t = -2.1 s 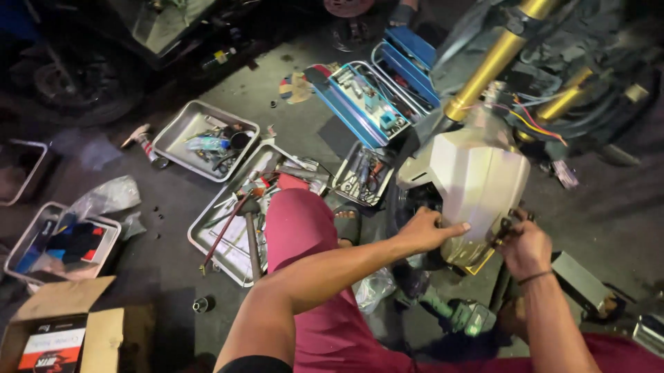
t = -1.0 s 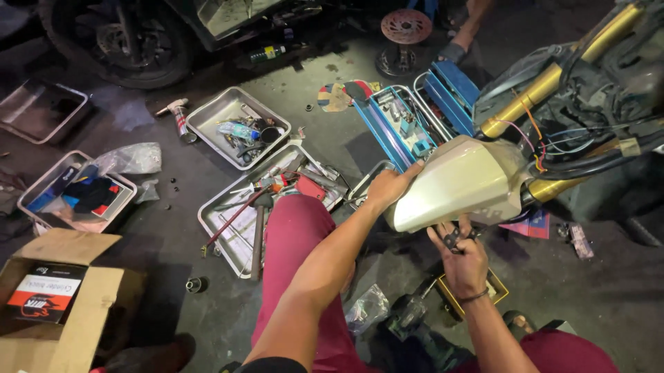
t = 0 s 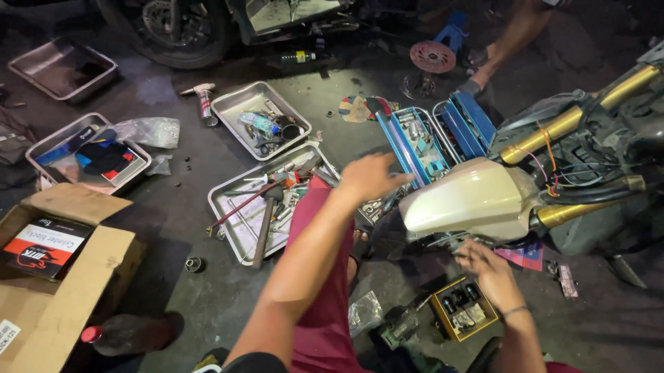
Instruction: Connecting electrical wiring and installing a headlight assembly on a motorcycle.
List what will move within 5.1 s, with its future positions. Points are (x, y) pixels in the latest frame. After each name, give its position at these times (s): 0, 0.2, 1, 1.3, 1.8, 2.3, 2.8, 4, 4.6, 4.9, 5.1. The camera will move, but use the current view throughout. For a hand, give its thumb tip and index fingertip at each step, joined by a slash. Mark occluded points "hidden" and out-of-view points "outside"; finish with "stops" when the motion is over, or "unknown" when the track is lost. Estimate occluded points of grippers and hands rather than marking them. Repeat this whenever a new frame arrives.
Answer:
small black mounting brackets: (463, 251) hidden hidden hidden hidden hidden hidden hidden (473, 344) (469, 350) (482, 345)
left hand: (410, 178)/(393, 164) (366, 209)/(351, 206) (340, 217)/(336, 187) (356, 250)/(328, 203) (357, 246)/(333, 199) (365, 247)/(341, 198) (409, 231)/(404, 190) outside/(379, 372) outside outside outside
right hand: (474, 260)/(465, 241) (487, 283)/(468, 259) (618, 340)/(596, 325) (560, 346)/(555, 313) (457, 347)/(452, 328) (490, 353)/(482, 323) (583, 311)/(585, 306) (472, 346)/(470, 345) (476, 343)/(474, 344) (473, 348)/(473, 352) (481, 343)/(475, 346)

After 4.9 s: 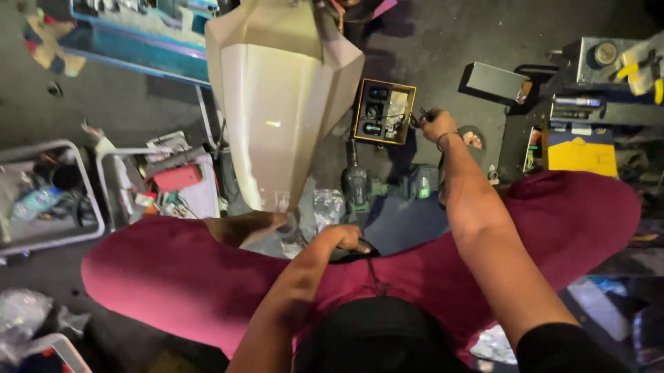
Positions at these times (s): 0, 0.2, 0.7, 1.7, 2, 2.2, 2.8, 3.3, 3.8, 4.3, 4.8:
small black mounting brackets: (420, 119) (426, 105) (422, 122) (421, 116) (412, 120) (410, 119) (416, 118) (415, 115) (418, 110) (430, 112) (429, 113)
left hand: (369, 251)/(358, 246) (369, 253)/(363, 251) (372, 242)/(365, 241) (233, 212)/(210, 180) (179, 201)/(143, 192) (178, 199)/(140, 190) (163, 213)/(127, 208) (171, 212)/(136, 210) (172, 219)/(137, 215) stops
right hand: (421, 116)/(425, 115) (423, 107)/(422, 111) (420, 120)/(417, 118) (414, 122)/(420, 114) (406, 118)/(413, 117) (404, 116)/(413, 116) (406, 116)/(418, 119) (409, 112)/(420, 117) (415, 111)/(425, 115) (425, 111)/(430, 111) (424, 111)/(428, 112)

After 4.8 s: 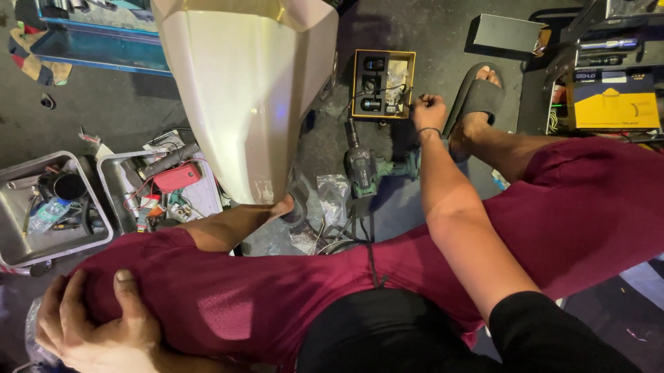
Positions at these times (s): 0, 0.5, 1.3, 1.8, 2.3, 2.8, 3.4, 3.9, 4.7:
small black mounting brackets: (424, 100) (434, 89) hidden hidden hidden hidden hidden hidden hidden
left hand: (121, 271)/(81, 272) (109, 249)/(74, 248) (194, 19)/outside (212, 7)/outside outside outside outside outside outside
right hand: (419, 99)/(423, 100) (426, 80)/(431, 79) outside outside outside outside outside outside outside

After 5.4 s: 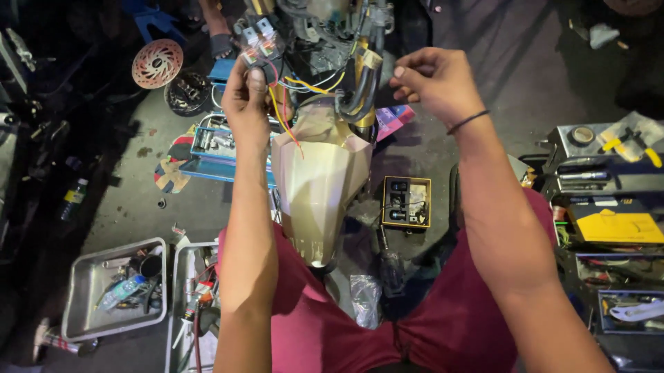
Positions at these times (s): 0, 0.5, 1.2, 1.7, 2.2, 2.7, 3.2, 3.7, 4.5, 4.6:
relay pair with coloured wires: (264, 47) (263, 49) (267, 55) (268, 59) (267, 59) (270, 59) (266, 58) (264, 59) (273, 62) (275, 66)
left hand: (258, 72)/(260, 52) (256, 75)/(253, 57) (261, 78)/(261, 63) (262, 82)/(260, 73) (261, 82)/(259, 76) (264, 81)/(266, 85) (260, 84)/(261, 76) (259, 85)/(254, 72) (268, 88)/(252, 62) (271, 89)/(256, 60)
right hand: (396, 72)/(397, 70) (401, 65)/(401, 65) (401, 67)/(402, 66) (397, 67)/(398, 61) (386, 18)/(399, 28) (391, 10)/(399, 15) (395, 21)/(399, 21) (389, 17)/(395, 18) (329, 146)/(335, 150) (311, 140)/(306, 134)

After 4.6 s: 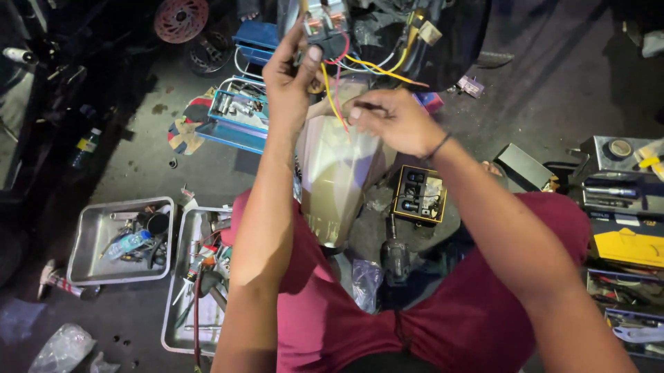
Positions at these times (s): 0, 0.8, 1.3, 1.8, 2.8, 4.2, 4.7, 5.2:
relay pair with coloured wires: (327, 27) (314, 70) (327, 81) (312, 72) (336, 44) (335, 91) (338, 90) (336, 95)
left hand: (318, 52)/(306, 18) (329, 76)/(310, 51) (338, 71)/(321, 52) (329, 87)/(295, 41) (353, 82)/(331, 43) (312, 118)/(329, 111) (317, 122)/(329, 109) (326, 116)/(328, 107)
right hand: (352, 113)/(345, 108) (388, 141)/(394, 135) (457, 201)/(457, 203) (397, 211)/(399, 195) (375, 127)/(352, 120) (336, 111)/(328, 105) (337, 113)/(331, 107) (338, 103)/(329, 109)

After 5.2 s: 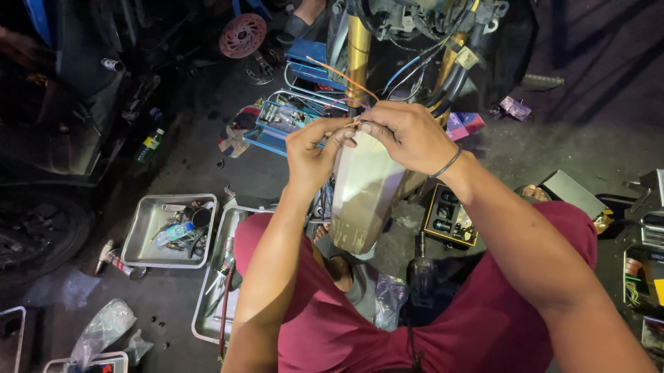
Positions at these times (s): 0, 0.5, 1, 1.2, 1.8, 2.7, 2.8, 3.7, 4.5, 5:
left hand: (352, 130)/(355, 122) (354, 131)/(353, 134) (351, 136)/(351, 146) (352, 142)/(354, 121) (351, 142)/(359, 129) (359, 132)/(359, 121) (356, 131)/(360, 124) (369, 144)/(354, 119) (351, 137)/(355, 145) (344, 142)/(357, 126)
right hand: (364, 119)/(356, 124) (363, 124)/(363, 128) (365, 128)/(368, 136) (366, 131)/(375, 137) (368, 131)/(379, 141) (368, 124)/(365, 129) (367, 127)/(363, 126) (367, 121)/(369, 129) stops

